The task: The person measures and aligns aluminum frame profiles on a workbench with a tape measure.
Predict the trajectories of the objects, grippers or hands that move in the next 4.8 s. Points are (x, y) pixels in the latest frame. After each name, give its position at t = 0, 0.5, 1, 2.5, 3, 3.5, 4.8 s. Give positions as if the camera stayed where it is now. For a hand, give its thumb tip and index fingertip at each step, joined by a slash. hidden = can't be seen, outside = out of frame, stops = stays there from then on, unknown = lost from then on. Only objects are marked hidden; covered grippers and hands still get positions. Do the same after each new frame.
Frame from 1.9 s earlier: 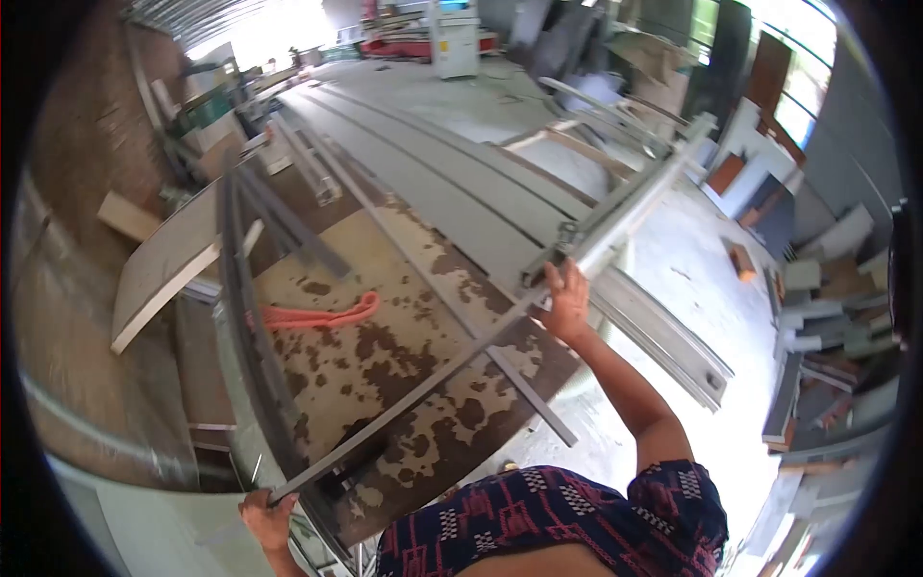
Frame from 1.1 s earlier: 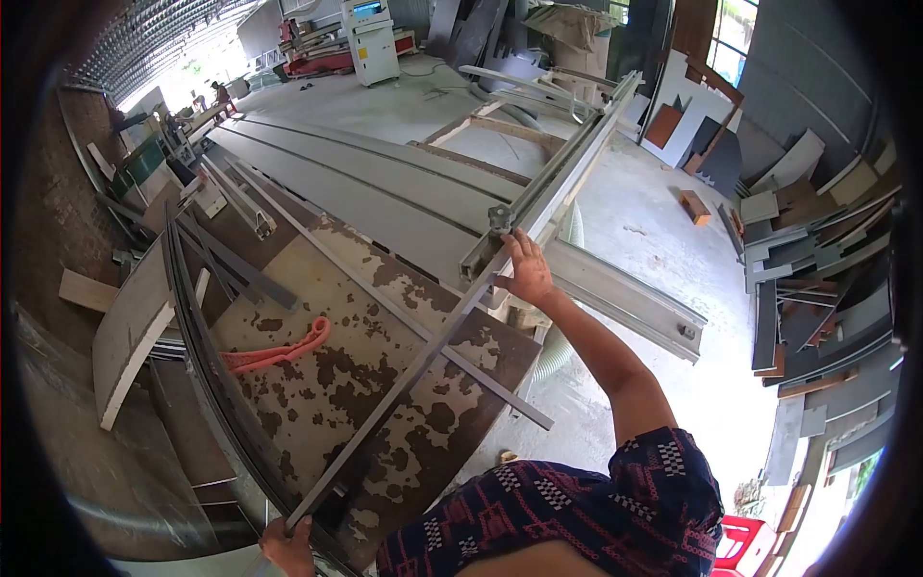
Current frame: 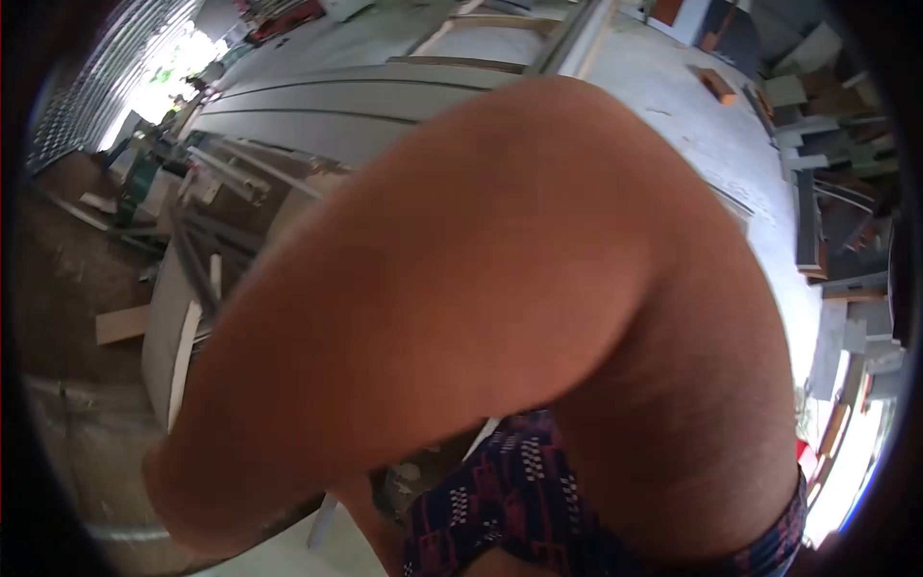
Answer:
long gray strip: (449, 261) (454, 257) (466, 223) hidden hidden (382, 370) (415, 301)
left hand: (361, 444)/(346, 452) (367, 444)/(352, 452) (379, 421)/(361, 436) unknown
right hand: (245, 481)/(232, 476) (475, 241)/(449, 223) (496, 203)/(484, 164) unknown

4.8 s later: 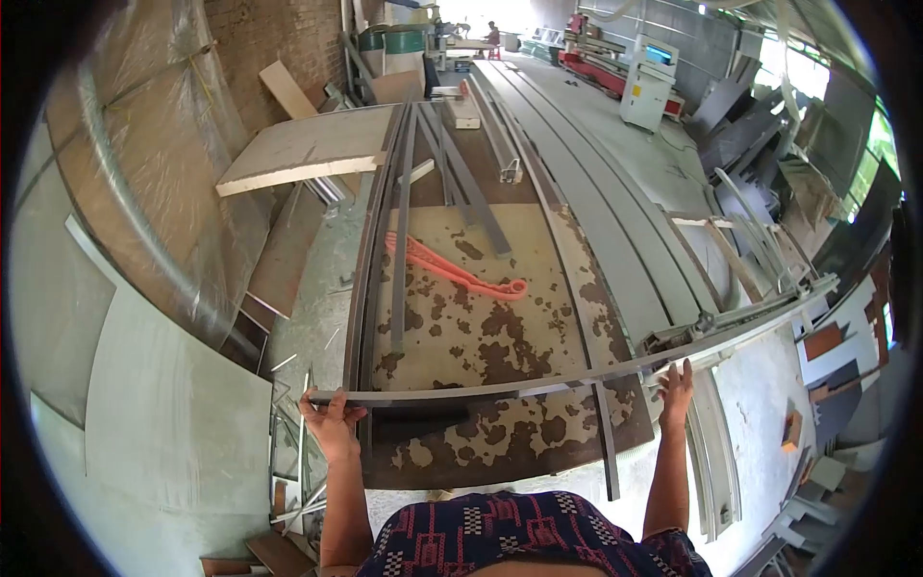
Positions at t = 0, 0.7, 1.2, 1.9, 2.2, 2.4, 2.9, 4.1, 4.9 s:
long gray strip: (598, 375) (615, 371) (628, 369) (628, 369) (646, 365) (670, 359) (689, 355) (721, 353) (748, 346)
left hand: (338, 392)/(316, 387) (361, 402)/(341, 392) (390, 409)/(373, 399) (402, 410)/(387, 408) (443, 403)/(418, 401) (474, 400)/(445, 395) (534, 396)/(500, 394) (631, 373)/(605, 369) (669, 359)/(644, 366)
right hand: (671, 370)/(686, 361) (657, 357)/(690, 353) (673, 352)/(698, 347) (651, 366)/(680, 360) (663, 362)/(685, 356) (657, 367)/(680, 358) (670, 360)/(693, 355) (697, 353)/(713, 348) (713, 347)/(728, 343)

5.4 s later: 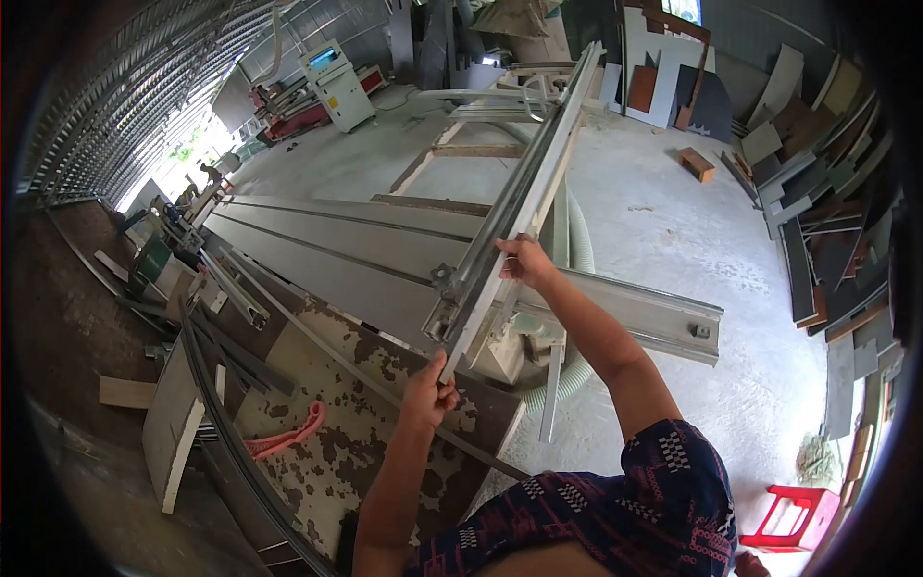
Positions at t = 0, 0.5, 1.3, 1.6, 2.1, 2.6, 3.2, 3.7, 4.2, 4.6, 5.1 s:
long gray strip: (518, 226) (520, 230) (515, 265) (514, 279) (502, 310) (368, 335) (258, 412) (245, 456) (224, 484) (218, 512) (221, 512)
left hand: (437, 351)/(446, 376) (470, 384)/(444, 350) (438, 472)/(427, 445) (437, 511)/(421, 484) (432, 554)/(420, 526) outside/(391, 555) outside outside outside stops
right hand: (498, 241)/(502, 242) (482, 276)/(494, 270) (507, 254)/(501, 271) (517, 247)/(510, 253) (513, 262)/(511, 266) (384, 270)/(395, 268) (261, 370)/(270, 368) (257, 436)/(267, 433) (234, 469)/(240, 464) (232, 506)/(236, 493) (235, 504)/(244, 499)

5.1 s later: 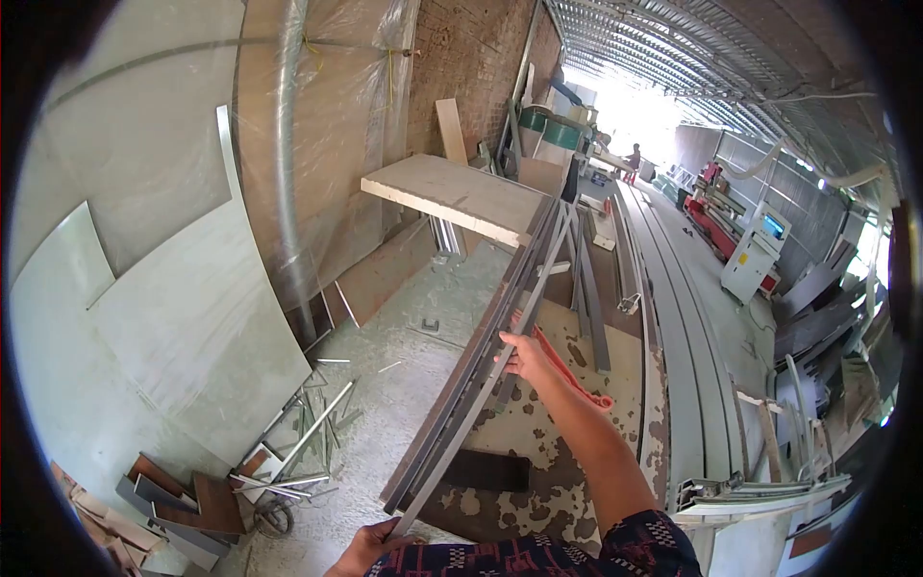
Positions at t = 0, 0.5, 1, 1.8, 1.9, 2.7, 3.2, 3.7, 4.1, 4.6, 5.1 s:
long gray strip: (516, 329) (510, 343) (534, 327) (528, 330) (529, 329) (517, 338) (516, 338) (512, 342) (518, 331) (530, 321) (539, 298)
long gray strip: (643, 332) (643, 332) (643, 332) (643, 332) (643, 359) (644, 355) stops
left hand: (408, 533)/(410, 526) (417, 525)/(415, 513) (431, 512)/(404, 509) (456, 480)/(450, 444) (454, 481)/(451, 443) (453, 479)/(450, 444) (452, 481)/(449, 445) (450, 480)/(445, 448) (450, 479)/(444, 448) (450, 478)/(448, 449) (457, 454)/(456, 426)
right hand: (503, 332)/(503, 337) (513, 352)/(514, 354) (595, 411)/(592, 420) (626, 524)/(644, 502) (624, 524)/(642, 501) (630, 520)/(641, 501) (631, 522)/(638, 504) (633, 520)/(636, 502) (634, 518)/(642, 503) stops

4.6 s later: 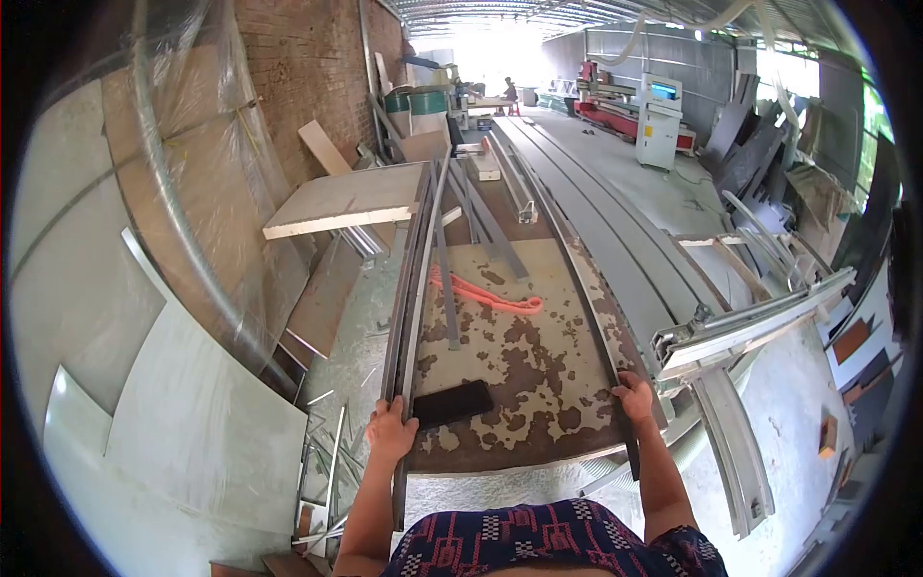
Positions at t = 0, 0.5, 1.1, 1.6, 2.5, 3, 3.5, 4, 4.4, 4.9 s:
long gray strip: (424, 267) (430, 245) (430, 247) (436, 247) (438, 262) stops
long gray strip: (562, 245) (563, 243) (565, 248) (569, 250) (567, 251) (566, 252) (567, 255) (568, 257) (570, 259) (579, 256)
left hand: (414, 423)/(400, 400) (413, 402)/(400, 378) (415, 392)/(399, 371) (416, 389)/(388, 361) (404, 454)/(402, 450) (426, 493)/(418, 457) unknown

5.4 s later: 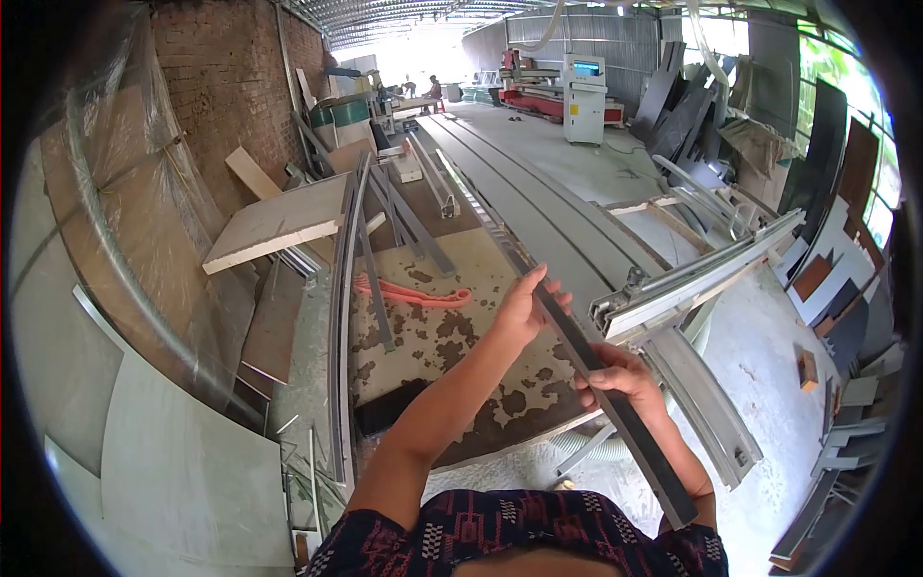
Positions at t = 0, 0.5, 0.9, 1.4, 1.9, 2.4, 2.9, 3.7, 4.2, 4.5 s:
long gray strip: (505, 245) (544, 220) (530, 190) (445, 210) (604, 248) (599, 299) (591, 329) (576, 357) (538, 350) (530, 346)
left hand: (541, 269)/(548, 278) (587, 236)/(586, 243) (554, 202)/(548, 204) (415, 306)/(422, 276) (409, 462)/(429, 423) (375, 442)/(377, 395) (392, 437)/(386, 410) (298, 438)/(287, 425) (274, 433)/(260, 418) (278, 422)/(266, 411)
right hand: (597, 379)/(577, 349) (654, 365)/(626, 327) (555, 321)/(550, 286) (540, 247)/(535, 247) (642, 216)/(612, 220) (611, 281)/(615, 282) (584, 320)/(593, 323) (592, 343)/(583, 350) (536, 343)/(528, 351) (525, 340)/(518, 349)

